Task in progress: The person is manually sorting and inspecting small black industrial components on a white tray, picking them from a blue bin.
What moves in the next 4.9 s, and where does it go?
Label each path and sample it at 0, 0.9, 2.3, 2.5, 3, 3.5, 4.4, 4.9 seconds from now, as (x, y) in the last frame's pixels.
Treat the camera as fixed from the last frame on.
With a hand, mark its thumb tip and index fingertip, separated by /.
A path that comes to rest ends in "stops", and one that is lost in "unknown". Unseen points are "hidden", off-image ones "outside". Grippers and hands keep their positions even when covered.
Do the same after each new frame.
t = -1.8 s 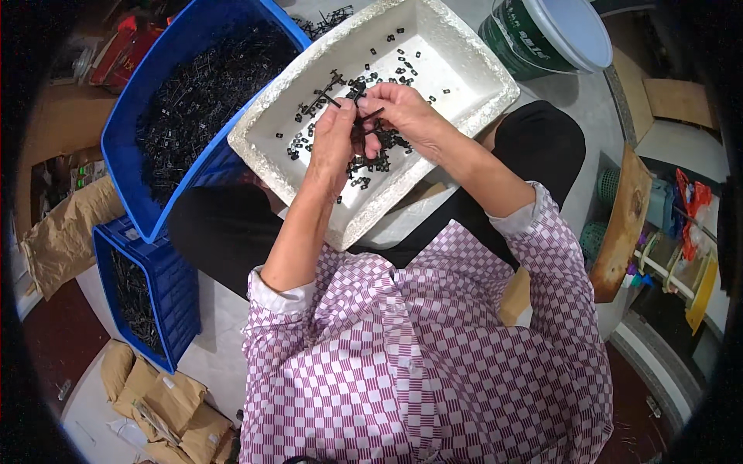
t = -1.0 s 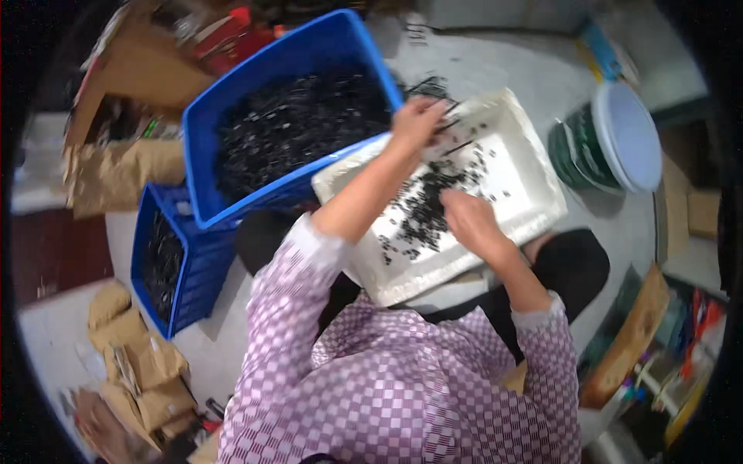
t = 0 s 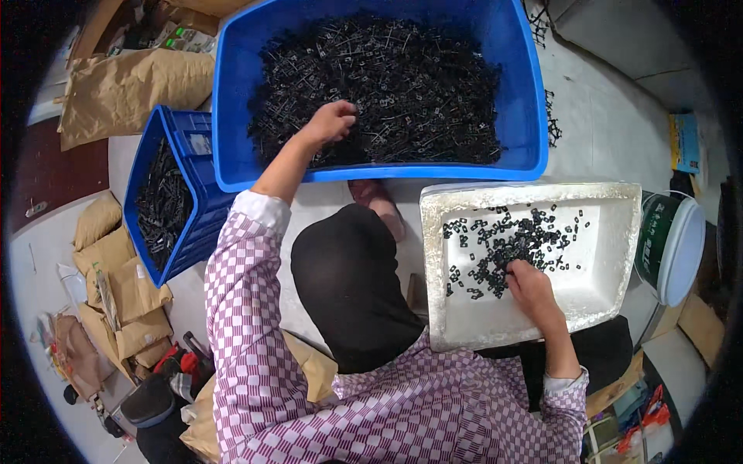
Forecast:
bunch of black plastic sprues with clips: hidden hidden (558, 233) (548, 216) (555, 254) (548, 275) (515, 247) (555, 261)
left hand: (355, 119)/(353, 113) (491, 86)/(475, 63) (502, 183)/(536, 204) (514, 175)/(536, 190) (550, 212)/(561, 231) (557, 234)/(561, 249) (543, 230)/(527, 241) (569, 273)/(560, 257)
right hand: (511, 278)/(514, 271) (502, 287)/(504, 278) (605, 249)/(584, 218) (603, 275)/(593, 255) (572, 284)/(604, 264) (541, 305)/(567, 280) (591, 280)/(607, 269) (551, 272)/(557, 246)

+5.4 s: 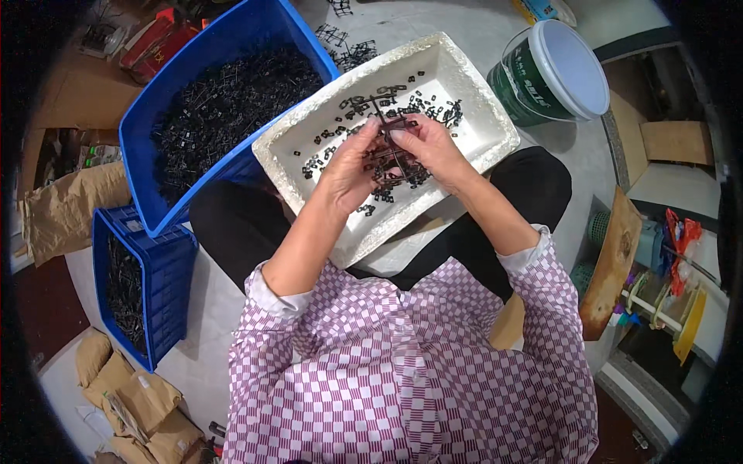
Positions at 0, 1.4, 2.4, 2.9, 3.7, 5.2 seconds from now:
bunch of black plastic sprues with clips: (388, 137) (376, 125) (346, 117) (334, 116) (322, 120) (364, 122)
left hand: (370, 118)/(386, 126) (374, 121)/(380, 128) (342, 110)/(348, 115) (335, 107)/(340, 111) (317, 102)/(323, 107) (363, 117)/(363, 120)
right hand: (393, 134)/(387, 126) (403, 106)/(401, 115) (418, 101)/(412, 109) (380, 129)/(378, 145) (374, 152)/(373, 155) (376, 143)/(379, 138)

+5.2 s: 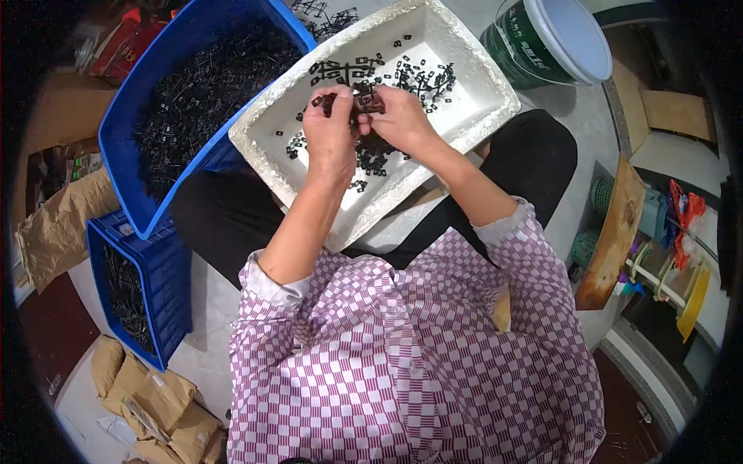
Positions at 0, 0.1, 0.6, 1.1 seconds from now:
bunch of black plastic sprues with clips: (347, 93) (355, 93) (330, 97) (339, 98)
left hand: (345, 88)/(346, 91) (351, 89)/(353, 92) (329, 95)/(335, 99) (343, 94)/(348, 98)
right hand: (363, 114)/(366, 109) (367, 109)/(370, 104) (379, 95)/(372, 90) (363, 108)/(361, 106)

